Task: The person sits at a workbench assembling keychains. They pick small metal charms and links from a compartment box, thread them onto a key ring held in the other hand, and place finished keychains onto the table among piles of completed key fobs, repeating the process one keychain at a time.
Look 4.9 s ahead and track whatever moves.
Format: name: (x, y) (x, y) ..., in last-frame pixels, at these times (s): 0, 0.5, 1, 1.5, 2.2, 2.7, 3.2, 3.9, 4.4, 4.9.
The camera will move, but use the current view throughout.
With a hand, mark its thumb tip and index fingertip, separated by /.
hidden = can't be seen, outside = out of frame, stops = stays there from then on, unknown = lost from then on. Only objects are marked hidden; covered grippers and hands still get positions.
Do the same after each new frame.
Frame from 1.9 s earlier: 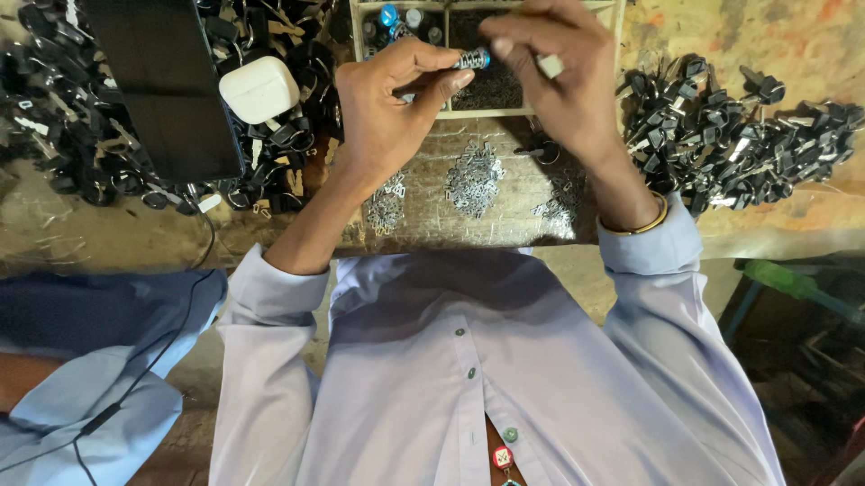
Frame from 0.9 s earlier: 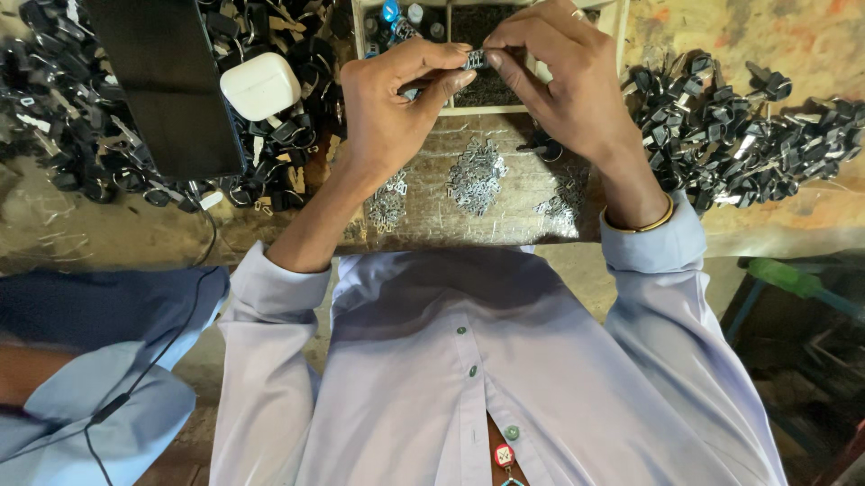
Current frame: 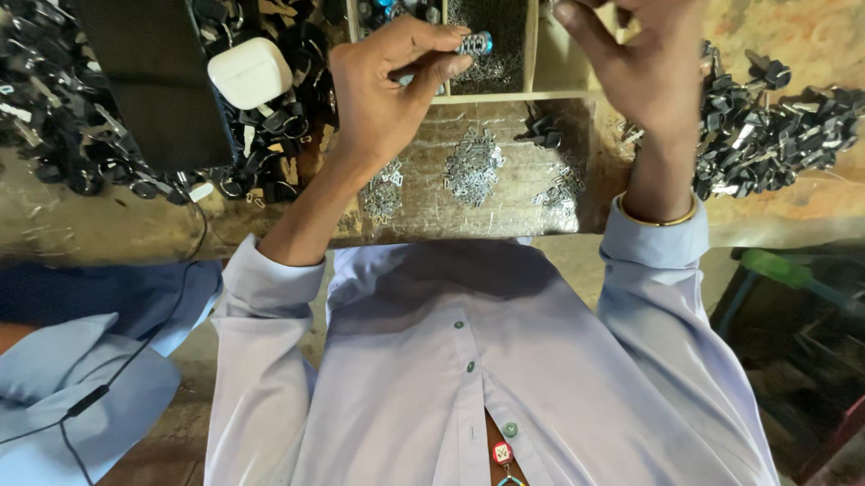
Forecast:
metal lock cylinder with blue cap: (473, 45) (462, 43) (371, 172) (395, 229) (444, 228) (447, 227) (462, 243) (441, 232) stops
left hand: (462, 57)/(457, 39) (453, 58)/(439, 39) (369, 181)/(346, 159) (392, 239)/(379, 224) (441, 240)/(433, 225) (444, 240)/(435, 227) (456, 255)/(452, 241) (434, 243)/(428, 232) stops
right hand: (570, 22)/(568, 8) (544, 156)/(550, 141) (414, 234)/(417, 186) (419, 226)/(421, 193) (480, 223)/(481, 218) (460, 232)/(471, 224) (474, 252)/(474, 242) (508, 240)/(527, 207) (502, 245)/(500, 242) (477, 232)/(477, 225)

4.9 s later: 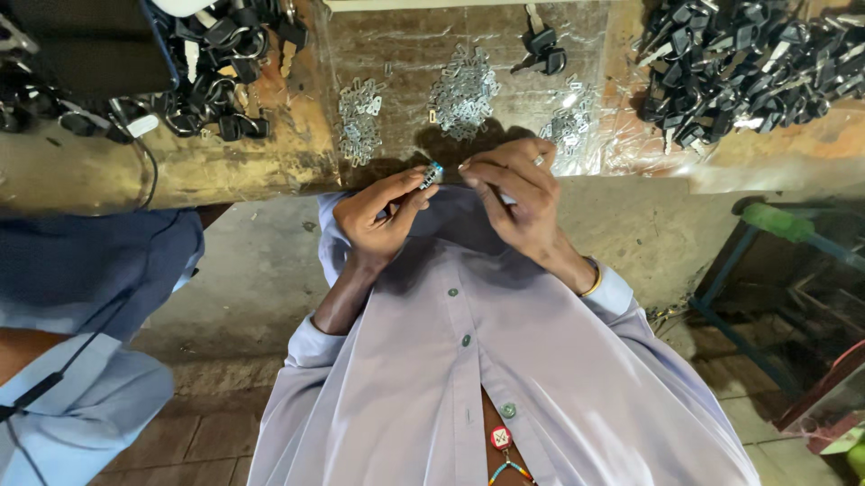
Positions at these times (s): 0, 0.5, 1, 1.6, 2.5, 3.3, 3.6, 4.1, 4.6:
metal lock cylinder with blue cap: (430, 175) (434, 175) (426, 177) (425, 174) (381, 177) (406, 171) (406, 170) (375, 178) (428, 174)
left hand: (424, 188)/(415, 176) (427, 190)/(420, 176) (422, 190)/(412, 176) (422, 188)/(411, 173) (382, 189)/(367, 175) (403, 185)/(391, 172) (399, 188)/(389, 176) (375, 191)/(362, 180) (421, 189)/(413, 173)
right hand: (469, 179)/(468, 171) (450, 185)/(456, 176) (469, 188)/(473, 167) (454, 184)/(449, 174) (407, 125)/(406, 96) (429, 181)/(449, 149) (417, 189)/(420, 175) (410, 194)/(412, 156) (458, 183)/(453, 174)

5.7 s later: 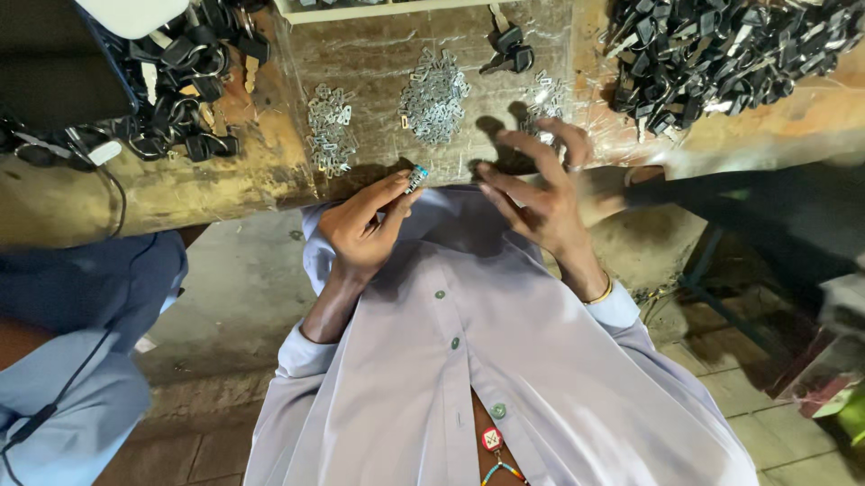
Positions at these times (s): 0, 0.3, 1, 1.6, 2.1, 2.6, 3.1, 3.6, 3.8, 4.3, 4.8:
metal lock cylinder with blue cap: (415, 180) (415, 177) (422, 175) (429, 205) (420, 191) (421, 195) hidden hidden hidden hidden hidden
pair of black-headed keys on a ring: (510, 49) (510, 49) (510, 49) (510, 49) (502, 167) (468, 191) hidden hidden hidden hidden hidden
pair of black-headed keys on a ring: hidden hidden hidden hidden hidden hidden hidden hidden hidden (643, 42) (555, 74)
left hand: (406, 195)/(400, 179) (409, 192)/(399, 178) (411, 194)/(410, 180) (432, 212)/(427, 194) (418, 192)/(411, 178) (425, 202)/(409, 186) (434, 192)/(416, 176) (431, 198)/(419, 182) (431, 198)/(421, 182) outside outside
right hand: (481, 189)/(486, 172) (484, 187)/(482, 177) (435, 195)/(440, 179) (486, 113)/(497, 97) (482, 181)/(488, 160) (444, 202)/(439, 184) unknown

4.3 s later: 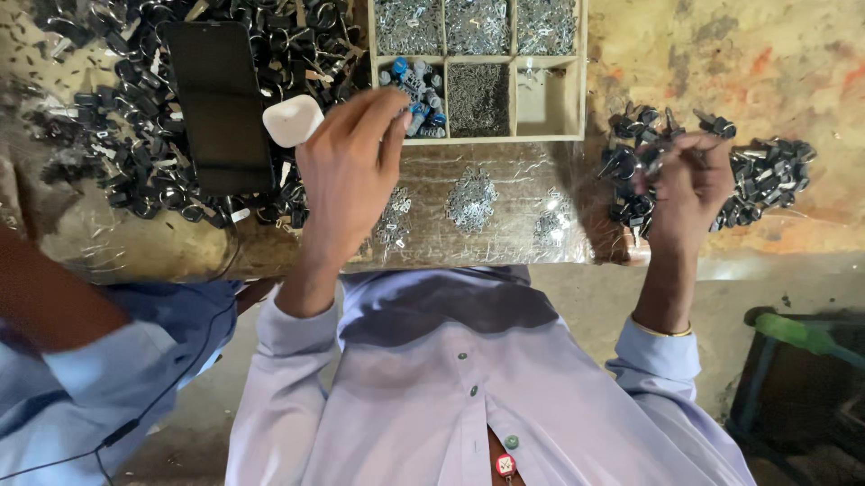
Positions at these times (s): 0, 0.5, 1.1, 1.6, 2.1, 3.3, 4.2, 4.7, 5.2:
metal lock cylinder with blue cap: hidden hidden (453, 84) (459, 87) (461, 88) (458, 101) stops
pair of black-headed keys on a ring: (624, 165) (562, 179) (542, 162) (529, 152) (515, 140) stops
left hand: (404, 117)/(403, 105) (412, 105)/(433, 87) (457, 101)/(459, 73) (456, 98)/(453, 73) (455, 102)/(455, 76) (457, 111)/(452, 91) (455, 108)/(453, 87) (453, 105)/(451, 83) (454, 110)/(450, 92)
right hand: (664, 155)/(664, 141) (551, 182)/(554, 172) (535, 176)/(549, 159) (497, 132)/(503, 120) (485, 97)/(493, 90) (470, 98)/(470, 87) (480, 99)/(472, 89) (487, 85)/(495, 82) (466, 91)/(467, 87)

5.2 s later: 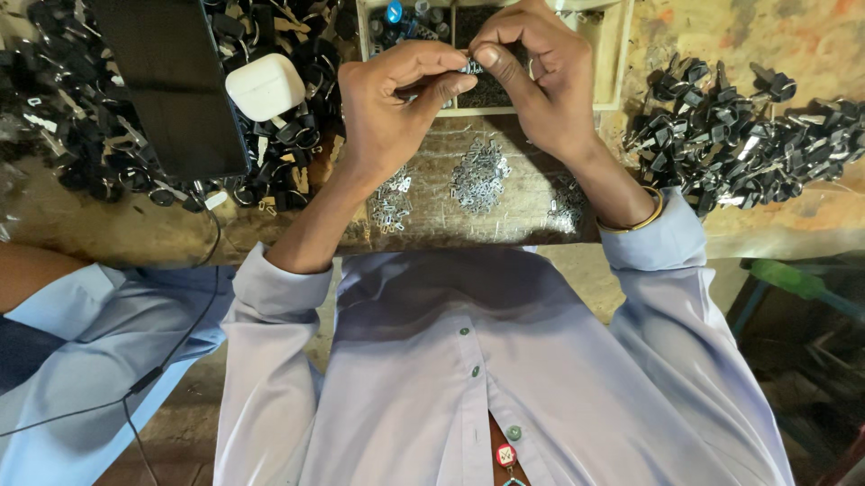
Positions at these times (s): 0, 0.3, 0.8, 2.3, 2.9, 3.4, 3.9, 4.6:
metal lock cylinder with blue cap: (470, 65) (473, 62) (479, 57) (472, 62) (470, 61) (474, 52) (440, 81) (401, 226)
left hand: (464, 78)/(460, 55) (464, 73)/(460, 55) (465, 70)/(460, 55) (466, 75)/(465, 56) (462, 74)/(461, 55) (463, 66)/(456, 49) (435, 94)/(424, 74) (397, 237)/(389, 220)
right hand: (480, 54)/(481, 48) (490, 49)/(484, 41) (498, 72)/(499, 56) (499, 66)/(494, 53) (501, 64)/(487, 49) (581, 95)/(585, 79) (516, 188)/(524, 174) (462, 244)/(461, 233)

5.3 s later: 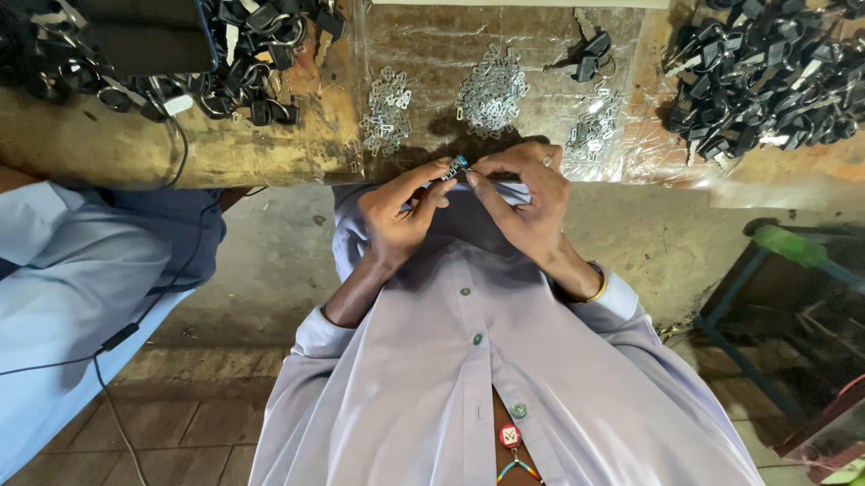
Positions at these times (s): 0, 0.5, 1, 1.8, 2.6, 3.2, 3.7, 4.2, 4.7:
left hand: (445, 183)/(439, 162) (442, 182)/(439, 166) (441, 184)/(435, 166) (442, 184)/(436, 164) (450, 189)/(450, 176) (453, 188)/(449, 170) (453, 188)/(451, 171) (447, 186)/(446, 170) (448, 187)/(444, 167)
right hand: (475, 176)/(485, 166) (539, 140)/(548, 122) (525, 177)/(573, 123) (524, 205)/(521, 196) (475, 188)/(487, 178) (497, 201)/(502, 191) (479, 184)/(485, 170) (493, 181)/(504, 155) (481, 203)/(484, 195)

